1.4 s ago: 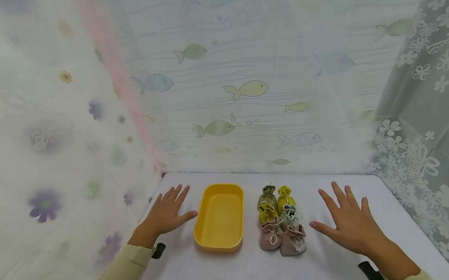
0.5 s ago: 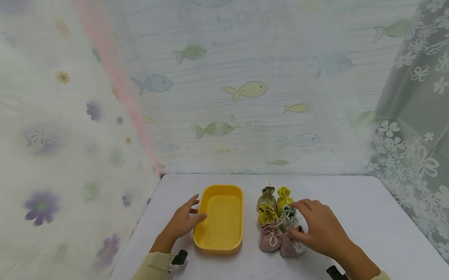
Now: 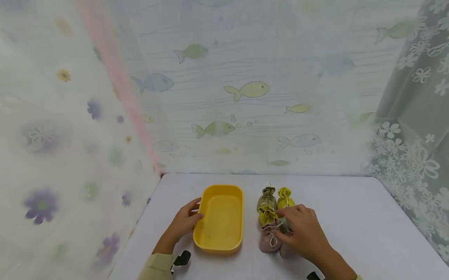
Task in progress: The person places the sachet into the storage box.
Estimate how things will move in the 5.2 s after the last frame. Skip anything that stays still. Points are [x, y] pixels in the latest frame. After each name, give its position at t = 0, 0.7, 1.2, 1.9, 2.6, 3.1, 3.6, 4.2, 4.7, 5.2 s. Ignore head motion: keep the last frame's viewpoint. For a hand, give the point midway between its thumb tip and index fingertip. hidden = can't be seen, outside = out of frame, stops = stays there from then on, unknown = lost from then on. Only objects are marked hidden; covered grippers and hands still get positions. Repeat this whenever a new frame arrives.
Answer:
yellow plastic storage box: [220, 219] [223, 224] [227, 228] stops
pink drawstring sachet: [269, 240] [269, 240] [268, 241] [267, 240] [262, 227] [252, 218] [241, 211] [231, 208] [223, 209] [222, 210]
left hand: [202, 206] [203, 211] [207, 214] [206, 217] [204, 210] stops
right hand: [272, 223] [267, 226] [264, 228] [267, 227] [262, 215] [251, 205] [239, 199] [229, 197] [222, 199] [220, 202]

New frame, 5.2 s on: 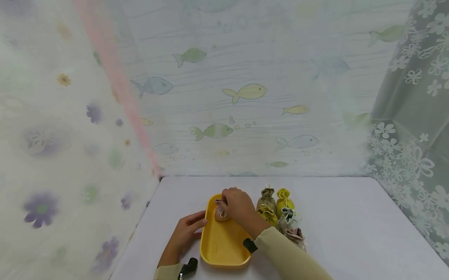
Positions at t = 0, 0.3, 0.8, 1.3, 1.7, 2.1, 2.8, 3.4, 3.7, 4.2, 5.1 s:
pink drawstring sachet: [297, 237] [297, 237] [297, 237] [297, 237] [297, 237] [297, 237] [297, 237] [297, 237] [297, 237] [291, 249] [293, 265]
right hand: [220, 204] [221, 203] [227, 203] [240, 205] [251, 208] [260, 212] [276, 224] [286, 230] [288, 230] [289, 230] [289, 234]

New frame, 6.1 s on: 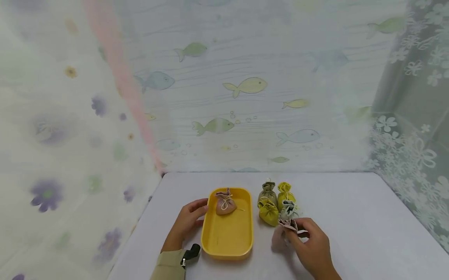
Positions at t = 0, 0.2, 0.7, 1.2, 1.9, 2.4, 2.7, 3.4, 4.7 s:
pink drawstring sachet: [281, 236] [278, 231] [266, 220] [252, 214] [242, 211] [240, 206] [239, 205] [240, 207] [241, 208]
right hand: [284, 224] [281, 220] [268, 210] [255, 204] [243, 197] [240, 193] [240, 192] [241, 195] [254, 203]

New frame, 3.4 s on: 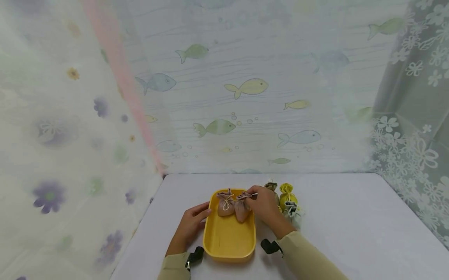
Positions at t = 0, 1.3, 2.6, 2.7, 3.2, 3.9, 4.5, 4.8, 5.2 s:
right hand: [243, 196] [256, 204] [265, 204] [265, 204] [269, 203] [271, 203] [271, 200] [271, 197] [270, 195]

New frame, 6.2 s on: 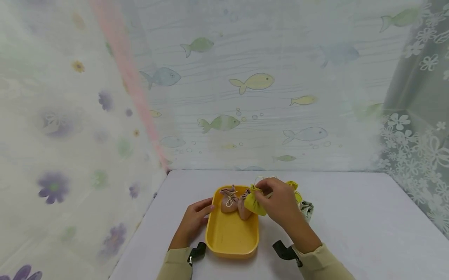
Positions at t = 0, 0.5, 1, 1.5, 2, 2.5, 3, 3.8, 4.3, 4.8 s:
yellow drawstring sachet: [253, 202] [240, 205] [234, 207] [230, 212] [229, 216] stops
right hand: [254, 189] [238, 192] [231, 195] [226, 201] [224, 203] [224, 204] [230, 203] [258, 202] [279, 197] [296, 194]

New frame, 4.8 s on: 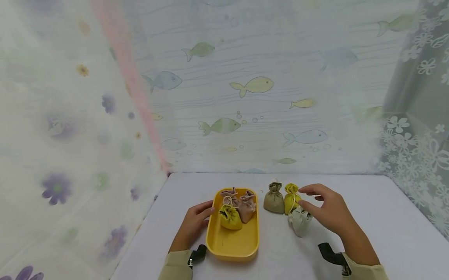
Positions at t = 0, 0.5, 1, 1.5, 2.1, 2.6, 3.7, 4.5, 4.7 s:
pale gray-green drawstring sachet: [300, 221] [300, 221] [300, 220] [299, 220] [300, 220] [299, 220] [292, 213] [276, 211] [273, 210]
right hand: [297, 196] [310, 199] [302, 211] [299, 210] [299, 208] [297, 206] [292, 200] [280, 197] [277, 197]

